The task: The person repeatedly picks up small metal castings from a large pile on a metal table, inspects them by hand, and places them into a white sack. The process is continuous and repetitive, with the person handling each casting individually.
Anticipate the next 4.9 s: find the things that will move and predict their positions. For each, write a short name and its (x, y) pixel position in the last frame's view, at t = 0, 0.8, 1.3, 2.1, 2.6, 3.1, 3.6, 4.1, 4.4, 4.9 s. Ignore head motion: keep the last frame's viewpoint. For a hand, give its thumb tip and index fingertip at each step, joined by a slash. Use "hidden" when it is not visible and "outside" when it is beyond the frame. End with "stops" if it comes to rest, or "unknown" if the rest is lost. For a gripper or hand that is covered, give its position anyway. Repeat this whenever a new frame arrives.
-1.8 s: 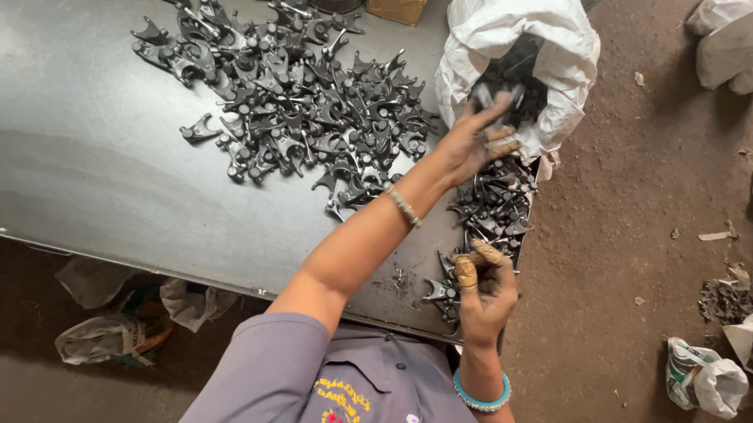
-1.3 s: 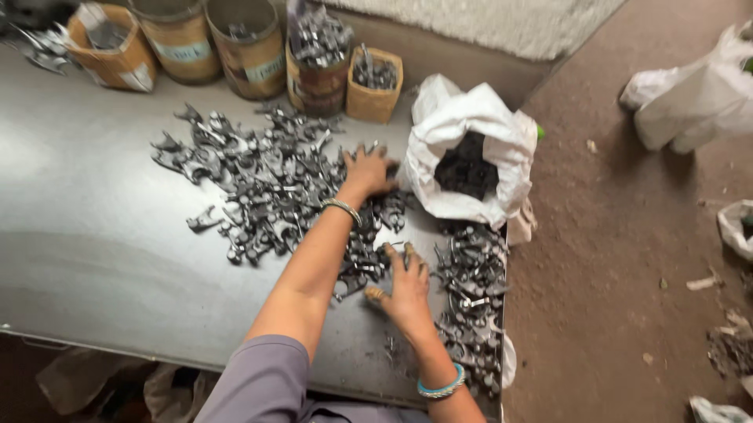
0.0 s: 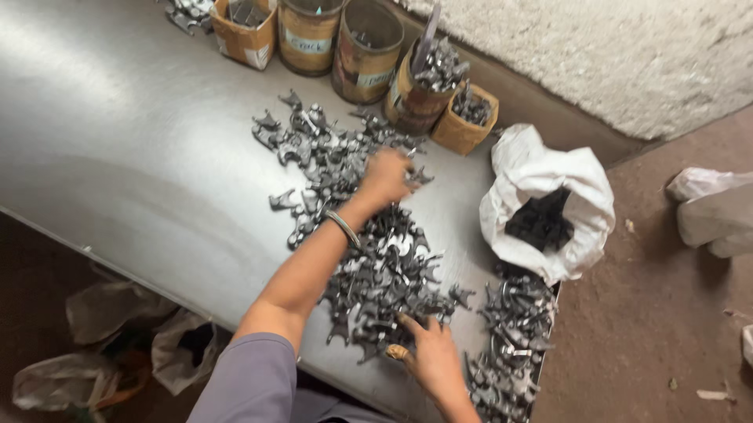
pile of fork-shaped metal castings: (367, 241) (369, 255) (361, 261) (357, 252) (362, 233) (366, 230) stops
fork-shaped metal casting: hidden hidden hidden hidden hidden (399, 336) (405, 357) (411, 352) (396, 334) (389, 324)
left hand: (425, 186)/(418, 169) (388, 177)/(386, 157) (332, 117)/(319, 98) (331, 375)/(329, 295) (376, 333)/(364, 263) (377, 317)/(366, 255) (391, 345)/(394, 325) (398, 348)/(397, 338) (383, 330)/(380, 323) (373, 321)/(370, 311)
right hand: (391, 344)/(403, 307) (377, 183)/(398, 162) (416, 333)/(425, 307) (394, 380)/(414, 339) (410, 325)/(417, 298) (393, 344)/(410, 320) (410, 371)/(421, 358) (431, 353)/(421, 350) (421, 344)/(426, 342) (410, 344)/(417, 334)

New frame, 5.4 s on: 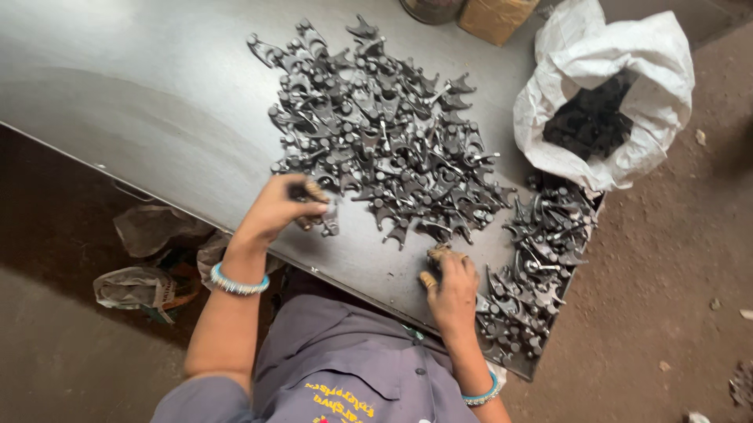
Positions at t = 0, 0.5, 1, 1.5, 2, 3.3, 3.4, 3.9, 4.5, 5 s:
fork-shaped metal casting: (328, 219) outside hidden hidden hidden hidden hidden hidden hidden hidden
fork-shaped metal casting: hidden (438, 231) (434, 264) (431, 265) (387, 260) (401, 285) (398, 288) (387, 277) hidden hidden
fork-shaped metal casting: hidden hidden (436, 233) (436, 233) (435, 236) (438, 278) (426, 283) (435, 274) (447, 278) (572, 257)
left hand: (324, 206)/(320, 200) outside (411, 243)/(416, 226) (418, 255)/(418, 255) (393, 225)/(404, 239) (419, 254)/(430, 260) (415, 246)/(431, 266) (402, 242)/(415, 255) (412, 243)/(415, 248) (422, 273)/(413, 229)
right hand: (426, 275)/(436, 255) (425, 268)/(431, 253) (446, 278)/(462, 255) (452, 267)/(443, 258) (422, 250)/(435, 229) (463, 283)/(453, 274) (449, 284)/(451, 272) (426, 287)/(442, 265) (464, 288)/(470, 274) (557, 242)/(574, 240)

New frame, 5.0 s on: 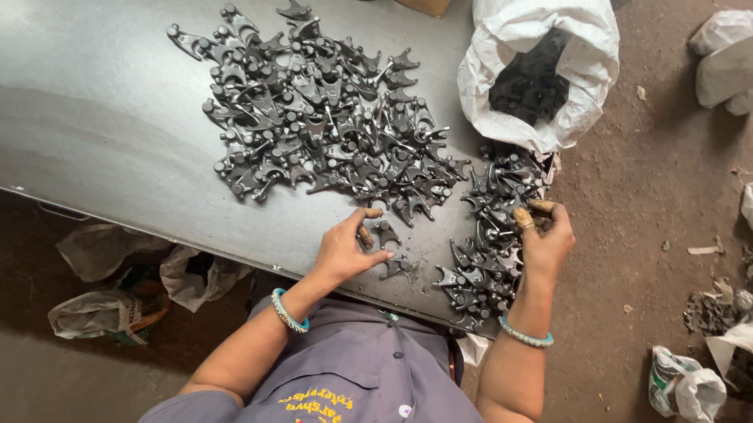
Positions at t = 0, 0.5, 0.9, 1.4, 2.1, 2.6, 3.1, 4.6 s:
fork-shaped metal casting: hidden hidden hidden (405, 240) (423, 261) (415, 269) hidden hidden
left hand: (391, 255)/(378, 213) (403, 277)/(400, 213) (375, 250)/(368, 204) (381, 257)/(358, 203) (385, 235)/(361, 194) (388, 243)/(397, 262) (382, 244)/(387, 262) (379, 269)/(398, 272)
right hand: (517, 208)/(532, 203) (429, 209)/(451, 152) (409, 239)/(427, 191) (397, 261)/(410, 237) (414, 270)/(432, 257) (427, 264)/(427, 253) (420, 246)/(437, 231) (401, 269)/(403, 250)

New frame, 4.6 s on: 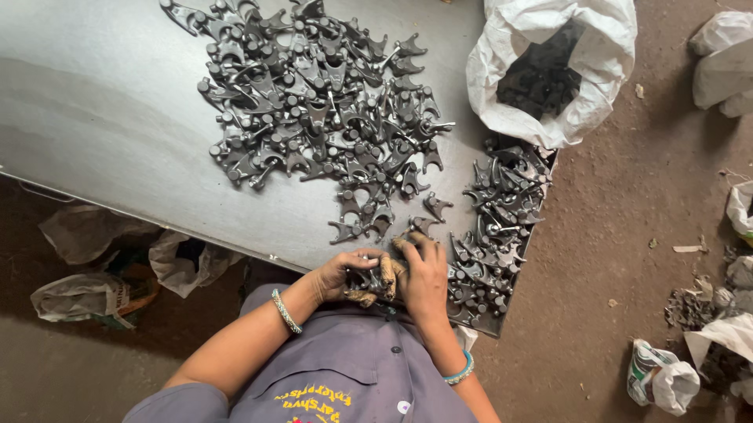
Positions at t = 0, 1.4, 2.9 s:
fork-shaped metal casting: (419, 228) (426, 247) hidden
fork-shaped metal casting: (437, 207) (437, 207) (419, 232)
left hand: (376, 260)/(394, 264) (382, 266)/(394, 269) (391, 249)/(399, 262)
right hand: (397, 261)/(401, 242) (441, 256)/(447, 231) (437, 235)/(437, 219)

